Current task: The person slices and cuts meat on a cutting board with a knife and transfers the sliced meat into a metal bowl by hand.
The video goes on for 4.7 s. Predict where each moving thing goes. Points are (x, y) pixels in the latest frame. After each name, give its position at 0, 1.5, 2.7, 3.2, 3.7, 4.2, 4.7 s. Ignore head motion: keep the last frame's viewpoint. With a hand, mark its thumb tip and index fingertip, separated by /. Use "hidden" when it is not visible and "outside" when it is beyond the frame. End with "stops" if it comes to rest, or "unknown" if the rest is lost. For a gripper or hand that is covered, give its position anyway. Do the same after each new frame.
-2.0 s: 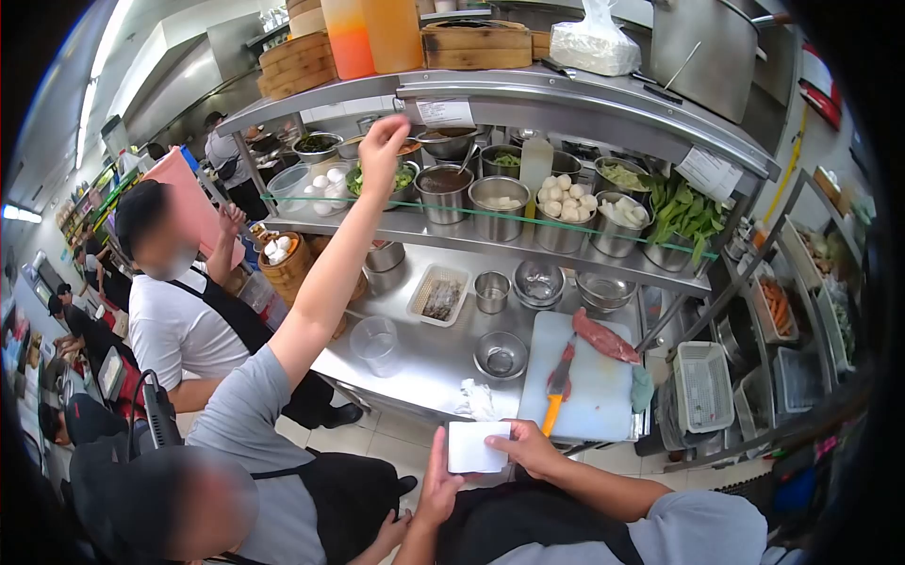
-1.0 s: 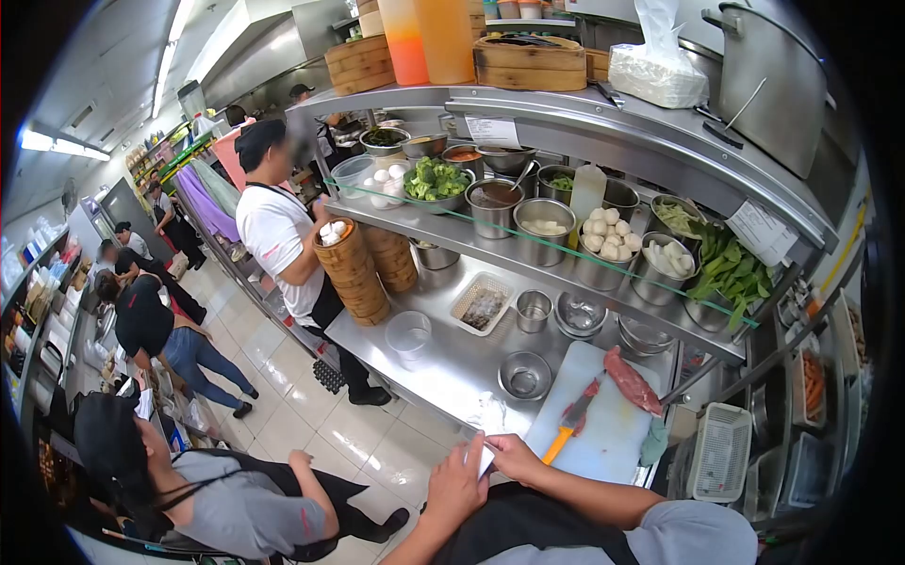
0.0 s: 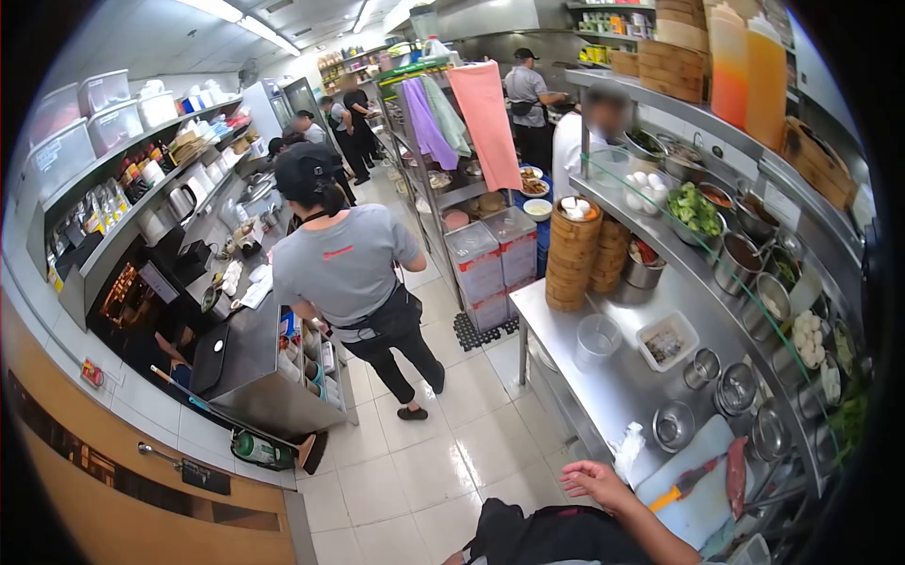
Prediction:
right hand: (573, 472)/(565, 468) (539, 474)/(532, 471) unknown

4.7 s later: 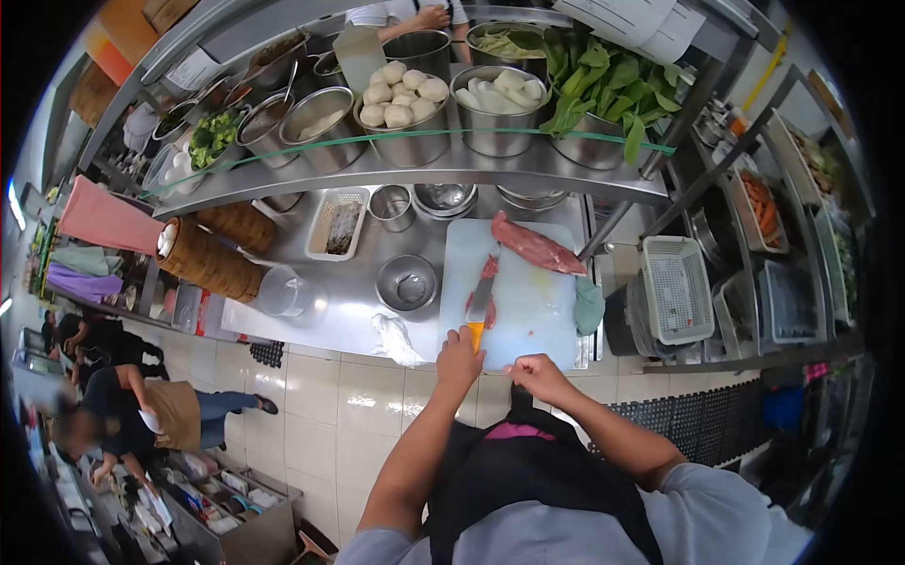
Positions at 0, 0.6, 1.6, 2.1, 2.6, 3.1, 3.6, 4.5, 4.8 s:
orange-handled knife: (479, 311) (472, 346) (455, 389) (462, 376) (442, 386) (471, 335) (468, 341) (475, 324) (472, 344)
small portion of raw meat: (484, 292) (484, 292) (485, 310) (488, 305) (484, 305) (480, 306) (473, 308) stops
left hand: (478, 345)/(466, 332) (465, 389)/(470, 354) (460, 422)/(443, 408) (467, 407)/(451, 400) (454, 407)/(435, 399) (463, 363)/(453, 359) (464, 381)/(455, 378) (472, 358)/(466, 352) (469, 383)/(461, 382)
right hand: (504, 365)/(521, 380) (494, 341)/(482, 312) (504, 318)/(493, 295) (488, 296)/(484, 288) (501, 297)/(503, 296) (499, 313)/(497, 308) (487, 309)/(485, 307) stops

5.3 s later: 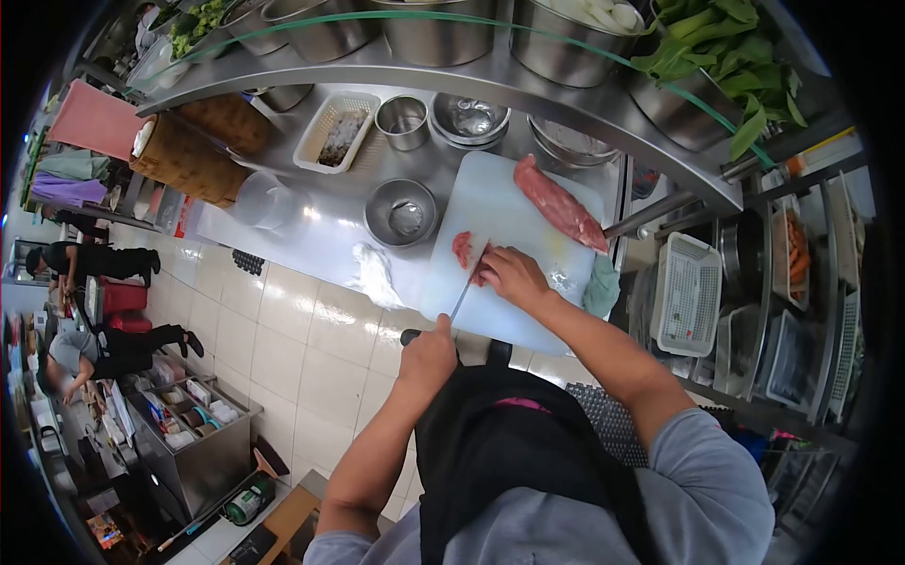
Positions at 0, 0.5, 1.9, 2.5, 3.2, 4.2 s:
orange-handled knife: (462, 292) (461, 312) (460, 309) (465, 302) stops
right hand: (487, 272)/(487, 260) (486, 274)/(484, 261) (488, 274)/(488, 263) (487, 276)/(489, 272) (489, 278)/(489, 277) (484, 298)/(474, 286)

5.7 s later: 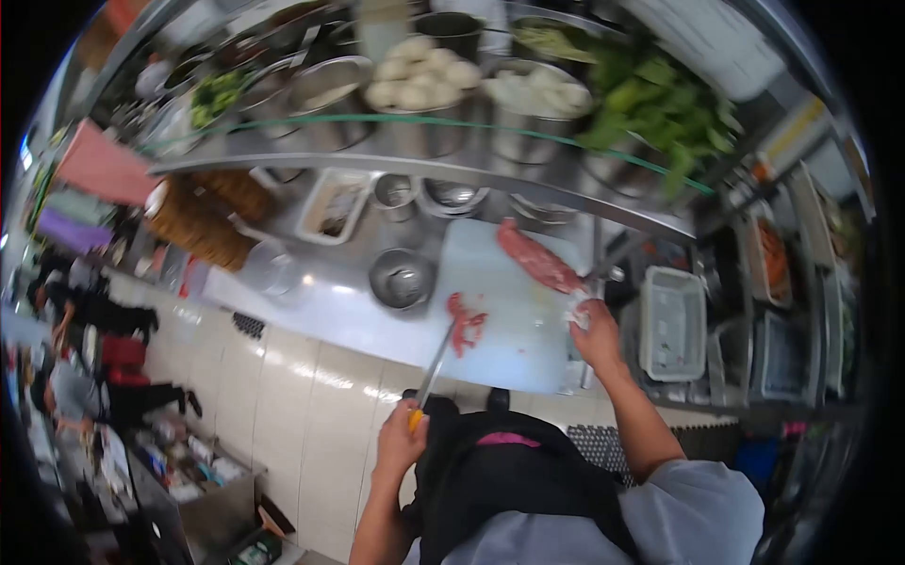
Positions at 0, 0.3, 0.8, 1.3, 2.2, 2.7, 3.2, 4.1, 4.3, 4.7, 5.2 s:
orange-handled knife: (433, 370) (437, 369) (435, 376) (428, 368) (404, 350) (457, 369) (436, 355) (452, 358) (451, 353) stops
small portion of raw meat: (465, 323) (465, 323) (465, 323) (459, 334) (412, 279) (400, 272) stops
long piece of raw meat: (539, 258) (539, 258) (539, 258) (539, 258) (539, 258) (528, 253) (518, 293) (518, 319) (520, 318) (523, 319) (521, 289)
crumpled white tissue: (577, 311) (611, 323) (690, 229) hidden hidden hidden hidden hidden hidden hidden hidden
left hand: (424, 416)/(414, 403) (430, 411)/(421, 399) (429, 421)/(418, 409) (431, 404)/(420, 398) (405, 386)/(402, 381) (443, 407)/(439, 400) (430, 393)/(422, 390) (443, 400)/(434, 397) (443, 396)/(435, 393) (446, 391)/(436, 389) (452, 392)/(440, 389)
right hand: (576, 321)/(582, 306) (615, 325)/(621, 308) (643, 267)/(645, 262) (463, 321)/(448, 302) (406, 282)/(400, 262) (531, 269)/(546, 238) (523, 307)/(517, 273) (500, 326)/(485, 299) (499, 326)/(484, 302) (504, 324)/(488, 301) (509, 298)/(493, 264)

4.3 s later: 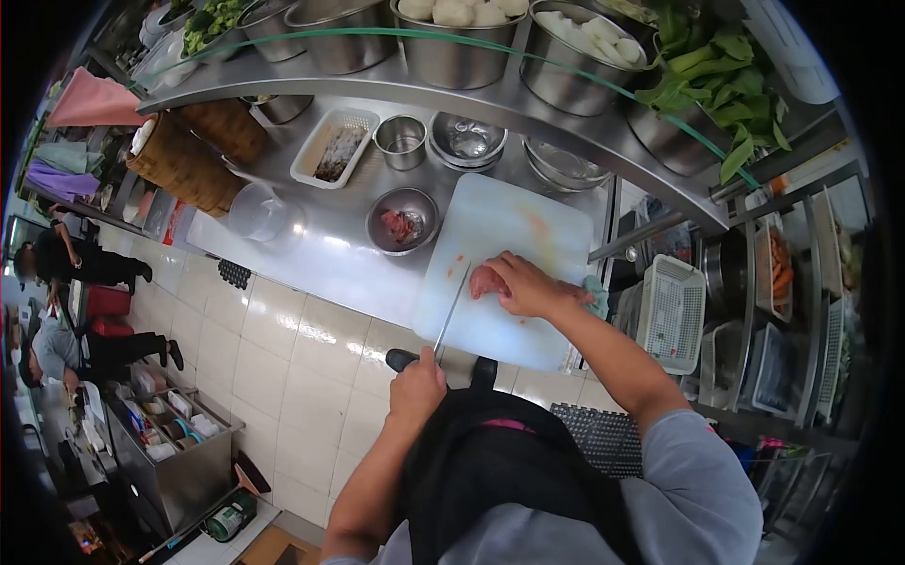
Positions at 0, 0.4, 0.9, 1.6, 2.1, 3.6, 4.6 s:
orange-handled knife: (448, 318) (450, 315) (453, 313) (457, 304) (464, 319) (465, 312) (473, 294)
long piece of raw meat: (526, 287) (528, 288) (529, 255) (531, 287) stops
left hand: (436, 364)/(427, 360) (439, 359)/(428, 356) (445, 360)/(432, 356) (440, 352)/(435, 344) (443, 375)/(440, 369) (443, 365)/(435, 360) (460, 333)/(452, 329)
right hand: (504, 293)/(489, 265) (508, 291)/(494, 265) (516, 264)/(503, 225) (504, 300)/(493, 272) stops

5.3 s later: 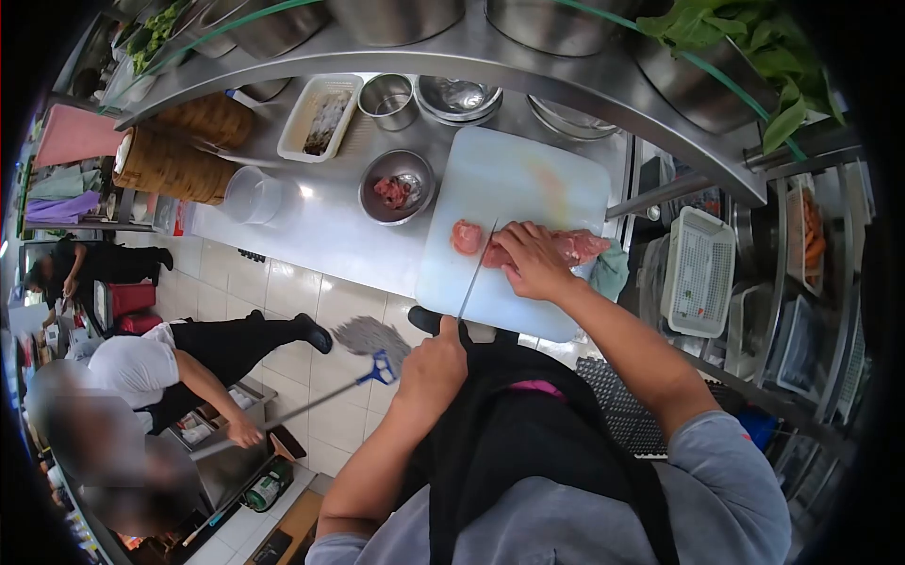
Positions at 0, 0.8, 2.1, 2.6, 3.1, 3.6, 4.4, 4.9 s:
orange-handled knife: (472, 280) (468, 288) (487, 255) (484, 256) (476, 279) (489, 252) (476, 267) (482, 281)
left hand: (450, 340)/(444, 333) (451, 342)/(441, 338) (469, 306)/(462, 301) (471, 303)/(463, 299) (453, 332)/(446, 326) (475, 299)/(466, 295) (454, 320)/(448, 312) (465, 333)/(458, 325)

